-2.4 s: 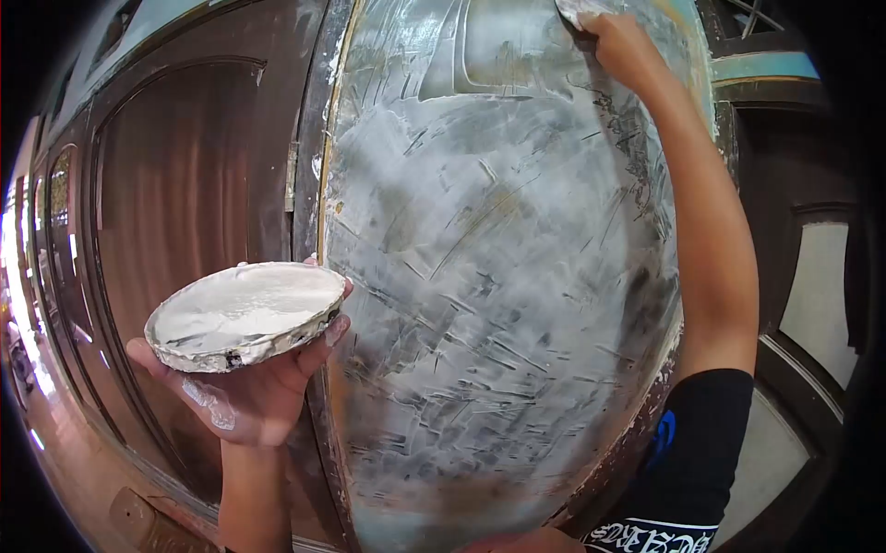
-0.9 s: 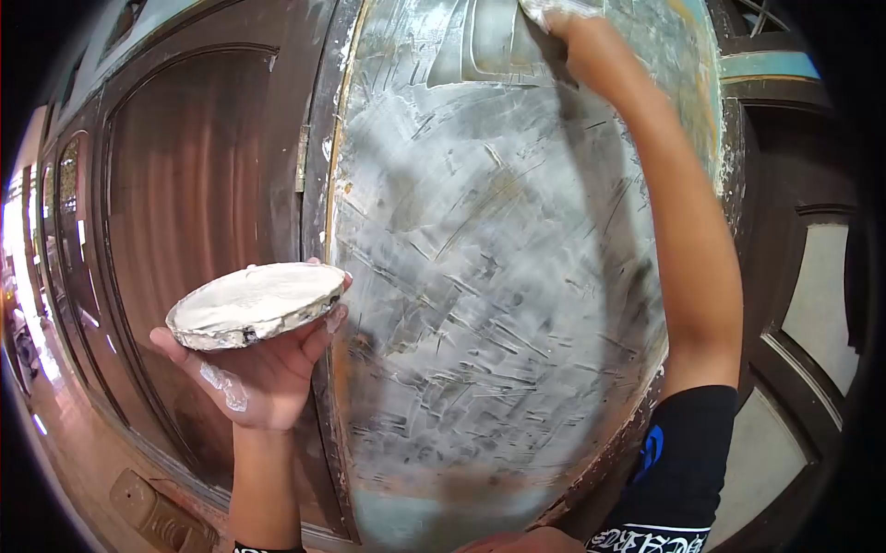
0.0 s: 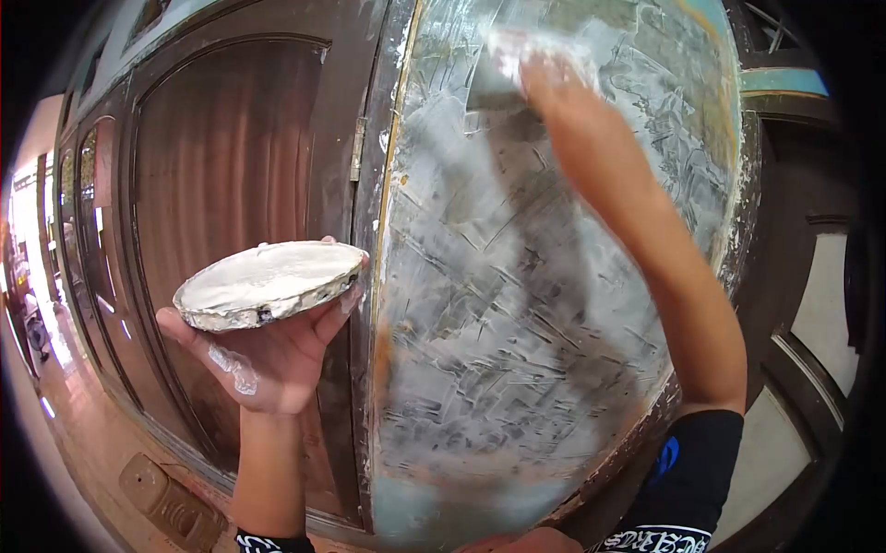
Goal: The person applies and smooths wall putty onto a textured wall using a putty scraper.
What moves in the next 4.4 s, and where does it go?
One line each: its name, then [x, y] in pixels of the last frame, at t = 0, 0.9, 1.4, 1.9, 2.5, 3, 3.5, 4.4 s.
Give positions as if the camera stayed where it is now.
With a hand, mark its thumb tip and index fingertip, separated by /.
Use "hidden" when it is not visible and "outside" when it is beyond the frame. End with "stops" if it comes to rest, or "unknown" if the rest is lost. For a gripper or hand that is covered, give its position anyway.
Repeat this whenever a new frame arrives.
round lid of white putty: [270, 283] [223, 296] [256, 285] [316, 299] [424, 288] [399, 298] [422, 312] [385, 317]
flat reddish putty scraper: [537, 58] [450, 115] [537, 81] [679, 38] [662, 64] [650, 67] [634, 61] [642, 49]
left hand: [156, 315]/[282, 232] [120, 333]/[242, 238] [134, 322]/[275, 225] [183, 346]/[323, 237] [313, 334]/[421, 227] [292, 350]/[394, 240] [288, 378]/[414, 240] [252, 388]/[379, 250]
right hand: [553, 111]/[535, 75] [457, 168]/[445, 138] [544, 129]/[523, 91] [673, 48]/[661, 29] [685, 91]/[665, 70] [677, 101]/[647, 79] [645, 96]/[623, 68] [649, 82]/[632, 59]

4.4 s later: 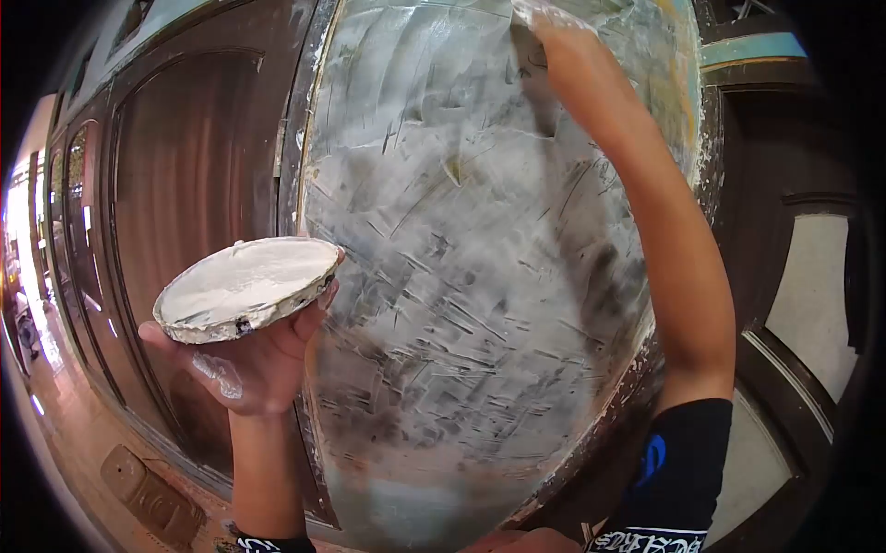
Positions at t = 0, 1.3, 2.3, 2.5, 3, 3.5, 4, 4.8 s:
round lid of white putty: [246, 288] [270, 290] [397, 478] [415, 495] [392, 509] [343, 501] [337, 492] [389, 487]
flat reddish putty scraper: [547, 17] [646, 31] [651, 241] [500, 451] [410, 505] [365, 506] [363, 505] [418, 501]
left hand: [140, 331]/[253, 232] [156, 341]/[273, 228] [314, 513]/[395, 423] [341, 522]/[405, 444] [322, 548]/[371, 467] [276, 531]/[335, 452] [269, 514]/[334, 437] [320, 506]/[389, 431]
right hand: [556, 49]/[538, 29] [667, 61]/[645, 32] [674, 279]/[673, 258] [544, 451]/[531, 445] [460, 510]/[433, 510] [420, 529]/[386, 522] [422, 535]/[379, 525] [471, 522]/[435, 515]

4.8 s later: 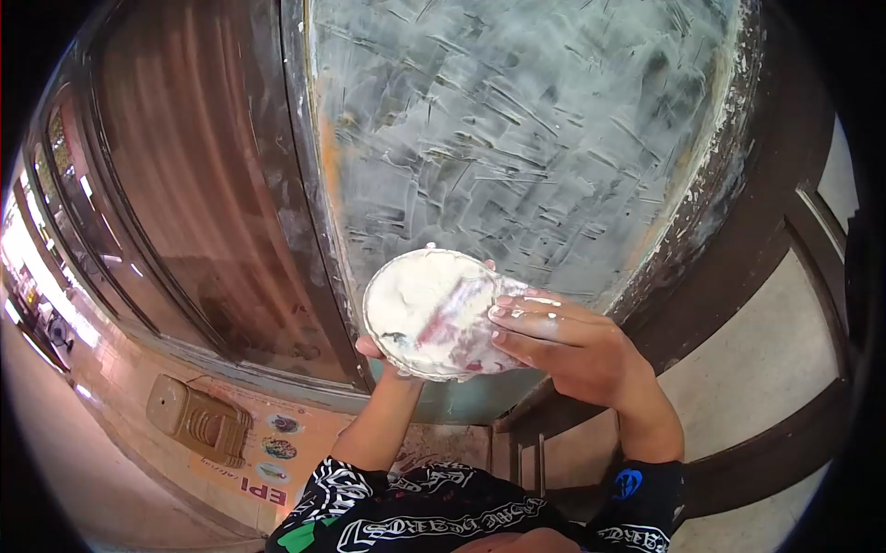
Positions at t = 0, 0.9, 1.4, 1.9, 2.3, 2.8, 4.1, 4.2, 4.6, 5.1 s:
round lid of white putty: [435, 314] [496, 283] [531, 274] [517, 288] [501, 291] [479, 294] [516, 249] [519, 248] [530, 244] [530, 236]
flat reddish putty scraper: [473, 325] [579, 240] [568, 247] [535, 283] [531, 295] [527, 306] [593, 188] [598, 179] [604, 159] [611, 143]
left hand: [350, 350]/[429, 244] [402, 305]/[485, 237] [447, 299]/[515, 213] [437, 317]/[517, 232] [409, 314]/[501, 237] [371, 304]/[474, 248] [414, 259]/[499, 202] [418, 257]/[508, 202] [425, 256]/[511, 193] [422, 252]/[511, 189]
right hand: [540, 354]/[499, 341] [616, 272]/[604, 247] [619, 268]/[602, 246] [591, 310]/[560, 292] [598, 326]/[564, 306] [594, 334]/[553, 322] [633, 222]/[628, 213] [642, 217]/[634, 206] [658, 192]/[646, 167] [664, 176]/[653, 157]

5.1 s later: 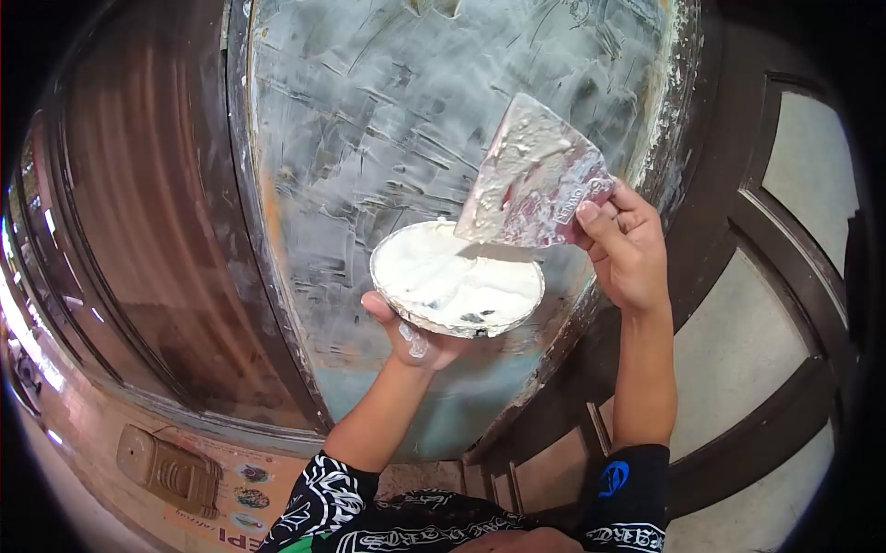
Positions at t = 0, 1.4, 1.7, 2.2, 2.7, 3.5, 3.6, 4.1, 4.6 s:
round lid of white putty: [457, 278] [437, 96] [390, 95] [388, 99] [382, 123] [354, 138] [355, 138] [332, 145] [309, 153]
flat reddish putty scraper: [529, 180] hidden hidden outside outside outside outside outside outside
left hand: [353, 302]/[439, 233] [280, 96]/[443, 53] [232, 106]/[391, 44] [234, 113]/[404, 40] [242, 155]/[364, 76] [209, 178]/[337, 84] [218, 175]/[340, 88] unknown

